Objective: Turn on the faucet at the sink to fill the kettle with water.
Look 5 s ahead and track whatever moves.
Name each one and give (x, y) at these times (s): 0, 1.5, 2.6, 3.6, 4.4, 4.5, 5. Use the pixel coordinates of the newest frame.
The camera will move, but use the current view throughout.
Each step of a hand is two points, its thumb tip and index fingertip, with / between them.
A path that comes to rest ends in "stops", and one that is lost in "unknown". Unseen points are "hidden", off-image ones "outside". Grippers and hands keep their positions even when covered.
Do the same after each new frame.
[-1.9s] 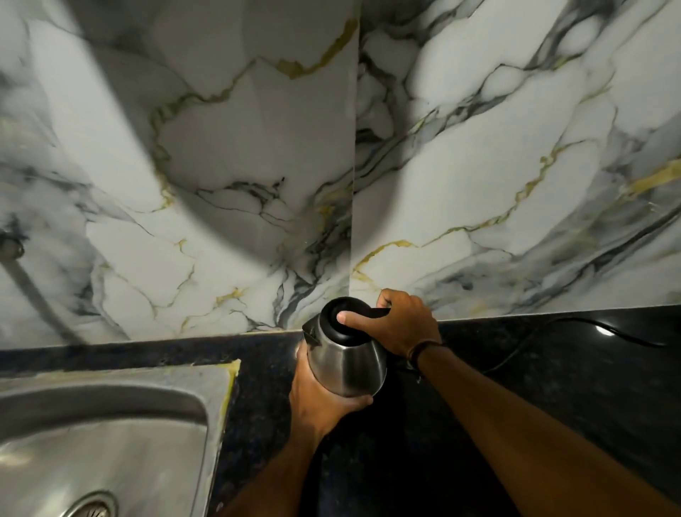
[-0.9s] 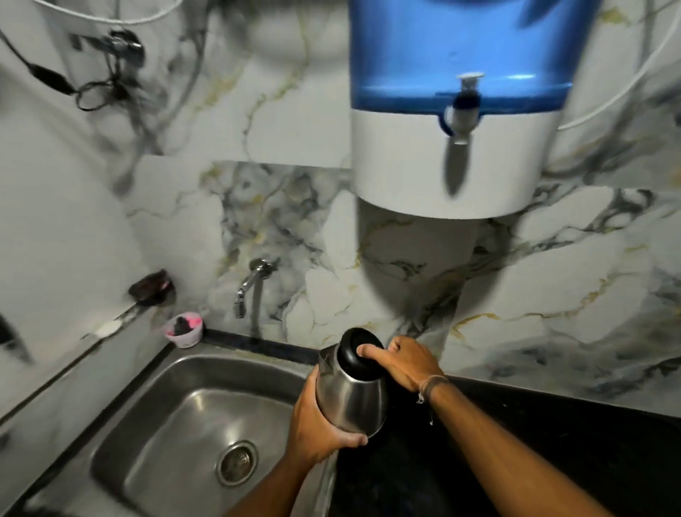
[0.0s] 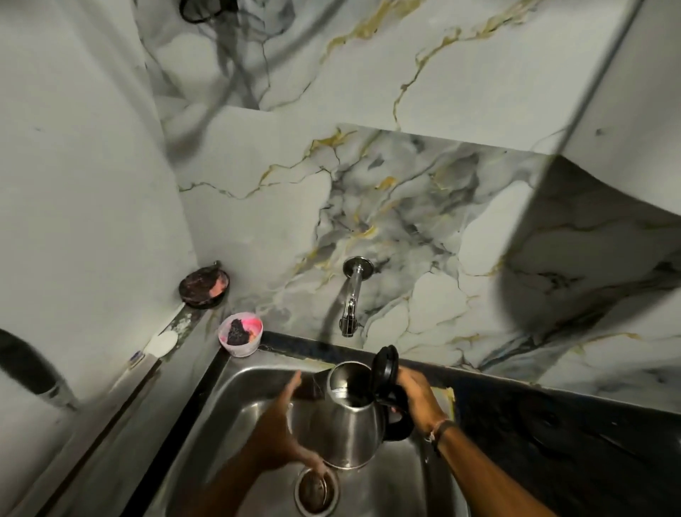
steel electric kettle with black lid: (350, 418) (340, 386) (341, 385) (342, 388) stops
left hand: (329, 470)/(300, 371) (347, 329)/(356, 309) (347, 327)/(358, 313) stops
right hand: (387, 375)/(380, 387) (378, 346)/(373, 365) (373, 342)/(371, 366) (374, 348)/(378, 372) stops

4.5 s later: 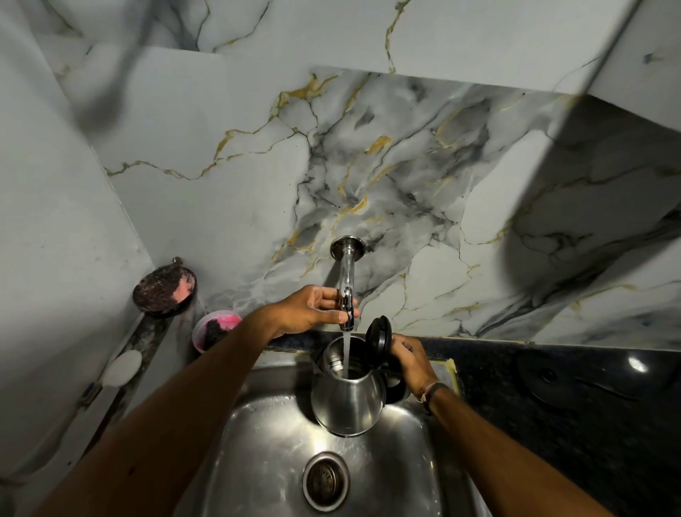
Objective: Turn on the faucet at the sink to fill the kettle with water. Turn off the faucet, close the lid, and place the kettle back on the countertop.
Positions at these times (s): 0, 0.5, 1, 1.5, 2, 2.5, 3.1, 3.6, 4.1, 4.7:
steel electric kettle with black lid: (348, 388) (349, 390) (348, 390) (345, 391) (351, 399) (383, 399) (508, 410) (609, 379) (600, 362) (589, 361)
left hand: (346, 319)/(356, 303) (346, 319)/(356, 303) (351, 322)/(352, 306) (364, 316)/(344, 298) (355, 455)/(315, 372) (398, 440)/(358, 375) (527, 447)/(480, 380) (626, 416)/(560, 349) (621, 398)/(566, 337) (604, 395)/(562, 340)
right hand: (382, 340)/(381, 360) (380, 342)/(381, 363) (379, 342)/(379, 362) (379, 342)/(378, 363) (386, 350)/(387, 369) (415, 350)/(408, 367) (517, 372)/(518, 364) (647, 331)/(629, 353) (610, 327)/(628, 342) (596, 326)/(619, 340)

